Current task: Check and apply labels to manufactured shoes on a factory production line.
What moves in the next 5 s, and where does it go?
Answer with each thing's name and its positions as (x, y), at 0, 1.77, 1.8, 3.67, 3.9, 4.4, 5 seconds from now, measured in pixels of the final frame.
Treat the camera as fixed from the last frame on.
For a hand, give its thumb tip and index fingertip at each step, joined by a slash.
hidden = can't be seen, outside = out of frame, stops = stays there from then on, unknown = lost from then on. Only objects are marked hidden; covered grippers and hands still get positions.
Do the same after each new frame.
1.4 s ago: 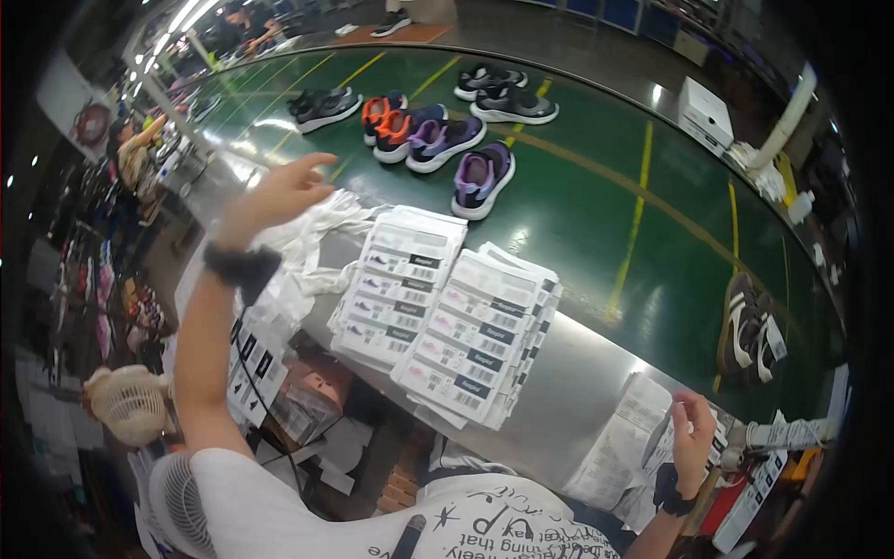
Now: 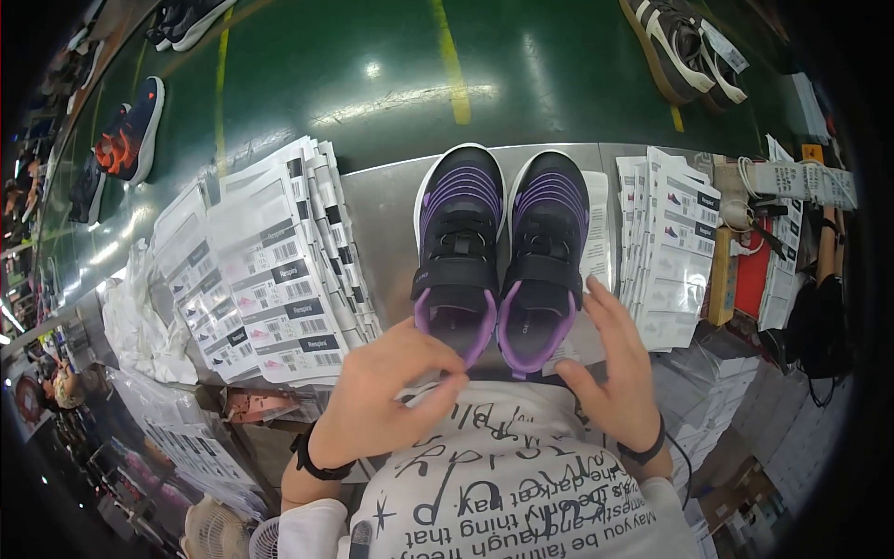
purple and black sneaker (left shoe): (458, 254) (475, 311) (473, 312) (435, 23) (411, 35) stops
purple and black sneaker (right shoe): (545, 260) (586, 292) (584, 293) (541, 7) (515, 26) stops
left hand: (454, 393)/(457, 369) (499, 176)/(488, 180) (499, 177)/(489, 178) (373, 70)/(366, 40) (391, 240)/(387, 162) (228, 341)/(200, 341) (226, 353)/(219, 358)
right hand: (558, 369)/(592, 296) (565, 160)/(562, 167) (565, 163)/(563, 168) (561, 52)/(553, 10) (491, 41)/outside (291, 323)/(264, 297) (250, 312)/(245, 304)

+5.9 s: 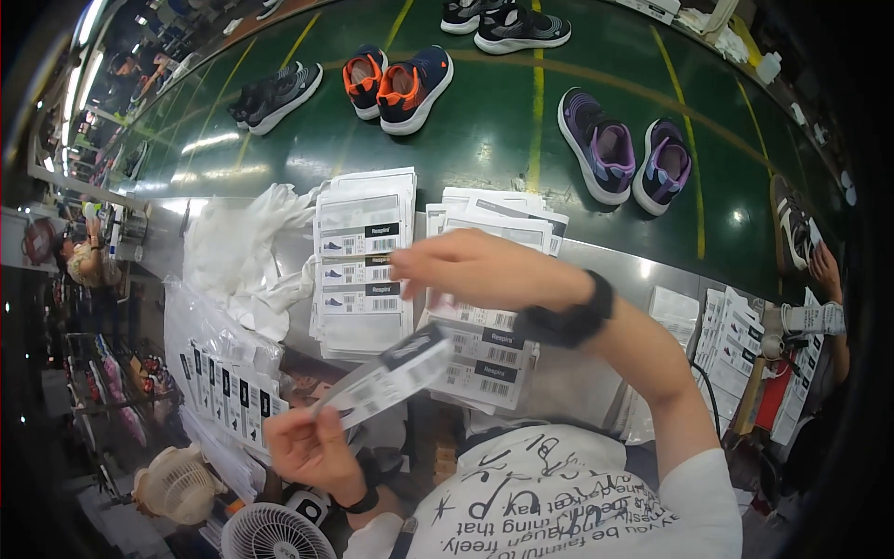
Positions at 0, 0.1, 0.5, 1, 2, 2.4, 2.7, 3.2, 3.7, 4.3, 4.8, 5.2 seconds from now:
purple and black sneaker (left shoe): (596, 145) (596, 145) (596, 145) (596, 145) (626, 163) (648, 173) stops
black and grey sneaker (left shoe): (472, 14) (472, 14) (472, 14) (472, 14) (472, 14) (472, 14) outside (612, 17) (597, 30) (617, 68) (556, 306) (574, 335)
black and grey sneaker (right shoe): (522, 29) (522, 29) (522, 29) (522, 29) (522, 29) (522, 29) (522, 36) (515, 37) (486, 27) (503, 63) (648, 342) (645, 354)
navy and orange sneaker (left shoe): (365, 80) (365, 80) (365, 80) (365, 80) (421, 28) (581, 111) stops
navy and orange sneaker (right shoe): (415, 89) (415, 89) (415, 89) (415, 89) (421, 69) (517, 91) stops
barcode label with purple shoe picture: (384, 380) (463, 370) (572, 378) (694, 167) (715, 177) stops
left hand: (323, 409)/(304, 415) (393, 399)/(367, 397) (484, 387)/(475, 378) (482, 286)/(490, 244) (396, 75)/(375, 47) (513, 51)/(500, 31) (501, 53)/(491, 38) (488, 57)/(488, 30) (471, 46)/(475, 19) (510, 80)/(497, 73) (620, 428)/(629, 393) (577, 374)/(592, 326)
right hand: (397, 259)/(413, 294) (505, 292)/(491, 326) (618, 357)/(613, 352) (714, 182)/(717, 188) (649, 206)/(664, 187) (670, 289)/(684, 257) (666, 340)/(681, 325) (647, 351)/(656, 346) (659, 355)/(660, 359) (659, 350)/(660, 350) (637, 393)/(683, 346) (648, 402)/(680, 357)

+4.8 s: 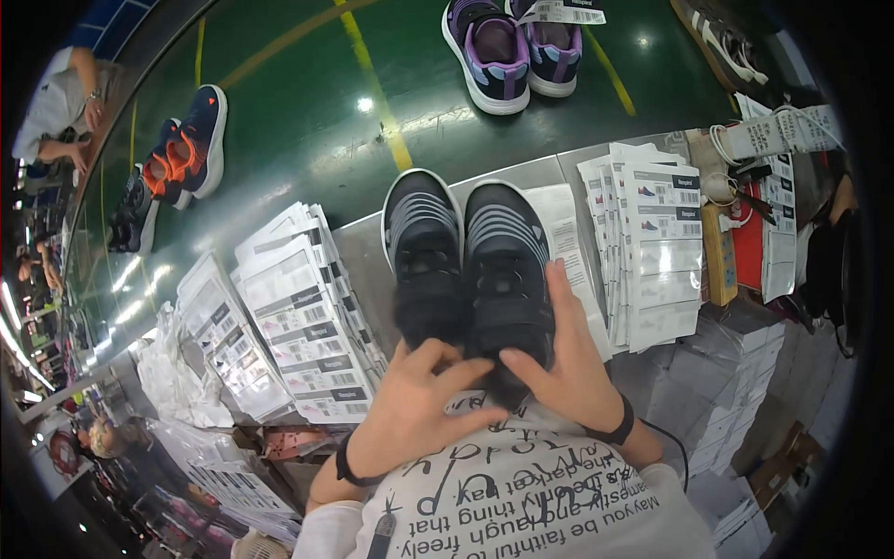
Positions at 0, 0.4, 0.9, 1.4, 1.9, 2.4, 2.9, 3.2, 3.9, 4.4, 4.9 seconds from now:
black and grey sneaker (left shoe): (426, 266) (444, 294) (439, 301) (427, 333) (432, 324) (441, 316) (439, 315) (386, 288) (362, 286) (228, 311) (228, 311)
black and grey sneaker (right shoe): (507, 282) (525, 286) (517, 294) (530, 320) (521, 318) (520, 304) (526, 304) (570, 264) (567, 220) (436, 51) (293, 244)
label sheet with black shoe pictures: (230, 489) (230, 489) (230, 489) (230, 489) (230, 489) (230, 489) (230, 489) (230, 489) (230, 489) (230, 489) (249, 457)
left hand: (494, 410)/(484, 370) (433, 358)/(412, 309) (448, 350)/(443, 315) (434, 243)/(424, 252) (454, 321)/(436, 296) (435, 360)/(431, 284) (442, 358)/(431, 269) (453, 258)/(406, 165) (445, 300)/(415, 231) (335, 292)/(326, 235) (214, 476)/(207, 482)
right hand: (510, 355)/(557, 268) (544, 348)/(566, 277) (527, 330)/(522, 311) (484, 223)/(486, 226) (514, 299)/(507, 290) (552, 349)/(535, 279) (551, 344)/(531, 262) (619, 306)/(611, 235) (675, 262)/(664, 218) (465, 30)/(471, 9) (243, 430)/(232, 423)

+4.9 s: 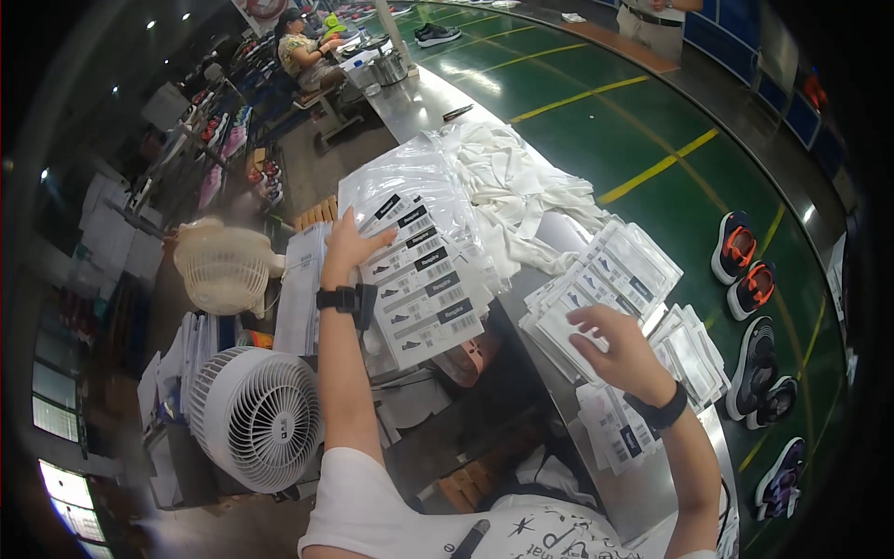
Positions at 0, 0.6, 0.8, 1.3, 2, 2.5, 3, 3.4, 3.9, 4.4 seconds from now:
barcode label with black shoe picture: (436, 324) (437, 293) (439, 292) (439, 292) (439, 292) (434, 284) (435, 283) (431, 294) (576, 426) (776, 465)
label sheet with black shoe pictures: (416, 279) (417, 271) (418, 268) stops
left hand: (384, 228)/(364, 212) (391, 258)/(377, 233) (424, 300)/(418, 258) (423, 303)/(416, 260) (443, 318)/(425, 263) (436, 319)/(424, 268) (432, 320)/(422, 269) (430, 314)/(420, 267) (390, 275)/(404, 271) (674, 359)/(701, 317)
right hand: (581, 337)/(580, 321) (465, 275)/(473, 260) (473, 280)/(479, 267) (468, 279)/(473, 261) (476, 283)/(457, 250) (465, 279)/(455, 265) (465, 279)/(456, 269) (467, 304)/(461, 291) (623, 436)/(631, 428) (769, 478)/(781, 476)

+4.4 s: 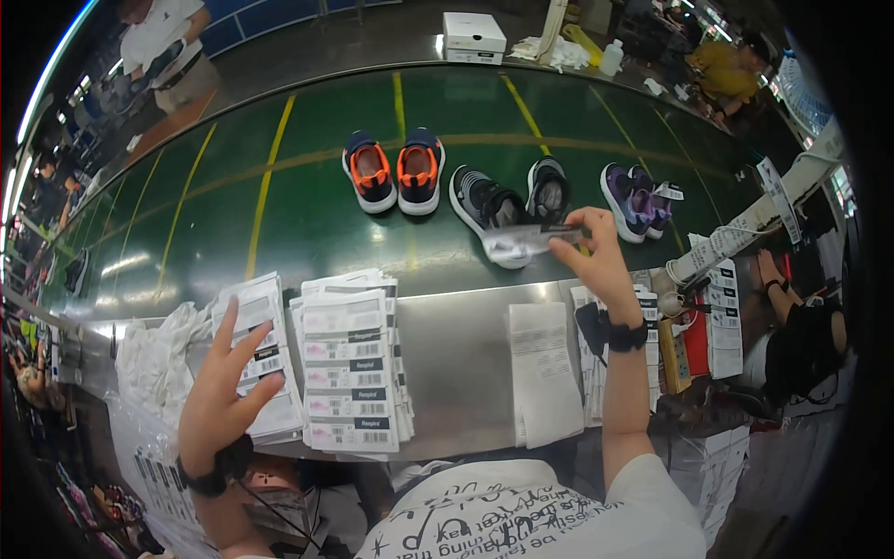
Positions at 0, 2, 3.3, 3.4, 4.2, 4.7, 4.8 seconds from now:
navy and orange sneaker (left shoe): (369, 172) (470, 396) (455, 386) (456, 385) (428, 343) (410, 211) (403, 216)
navy and orange sneaker (right shoe): (420, 170) (533, 383) (521, 365) (524, 363) (530, 356) (503, 208) (495, 211)
barcode label with black shoe picture: (535, 239) hidden hidden hidden (610, 179) stops
left hand: (272, 386)/(256, 331) (485, 360)/(487, 340) (452, 408)/(457, 347) (453, 405)/(458, 344) (426, 368)/(416, 330) (379, 221)/(383, 193) (383, 214)/(390, 183)
right hand: (547, 250)/(561, 229) (531, 339)/(535, 333) (551, 390)/(540, 342) (552, 387)/(542, 339) (562, 351)/(547, 333) (509, 242)/(502, 225) (502, 236)/(499, 219)

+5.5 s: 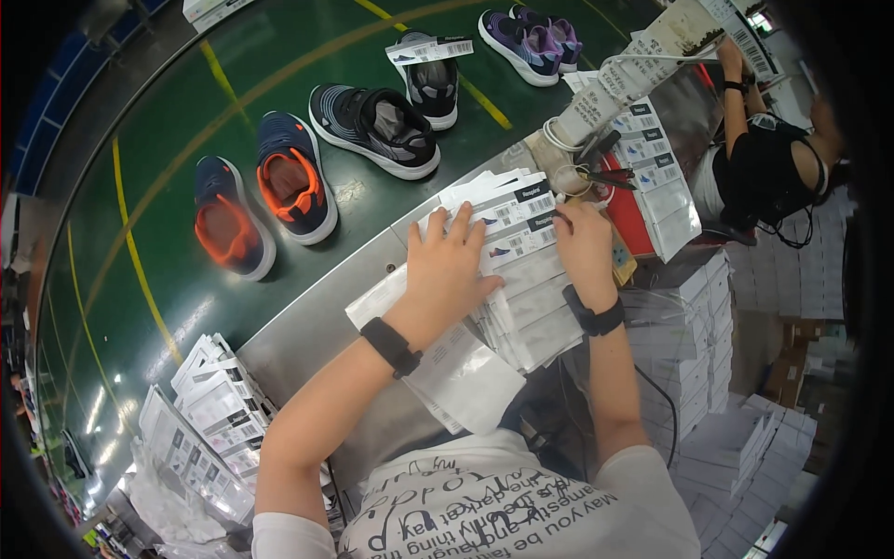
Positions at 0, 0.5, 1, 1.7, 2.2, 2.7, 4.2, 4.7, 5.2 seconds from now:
barcode label with navy shoe picture: (521, 240) (538, 256) (396, 196) (320, 121) stops
stack of label sheets with navy shoe pictures: (528, 273) (528, 273) (528, 273) (528, 273) (524, 272) (525, 272) (519, 260) (514, 251) (514, 251)
left hand: (493, 280)/(480, 227) (503, 284)/(483, 218) (406, 403)/(400, 335) (391, 370)/(385, 333) (470, 239)/(456, 195) (466, 248)/(440, 157) (460, 229)/(458, 166) (411, 495)/(404, 481) (388, 495)/(385, 496)
right hand: (562, 219)/(562, 206) (592, 256)/(594, 255) (419, 178)/(450, 153) (549, 243)/(580, 214) (549, 336)/(562, 317) (578, 354)/(599, 331) (587, 304)/(589, 316) (577, 192)/(576, 178) (583, 243)/(592, 239)

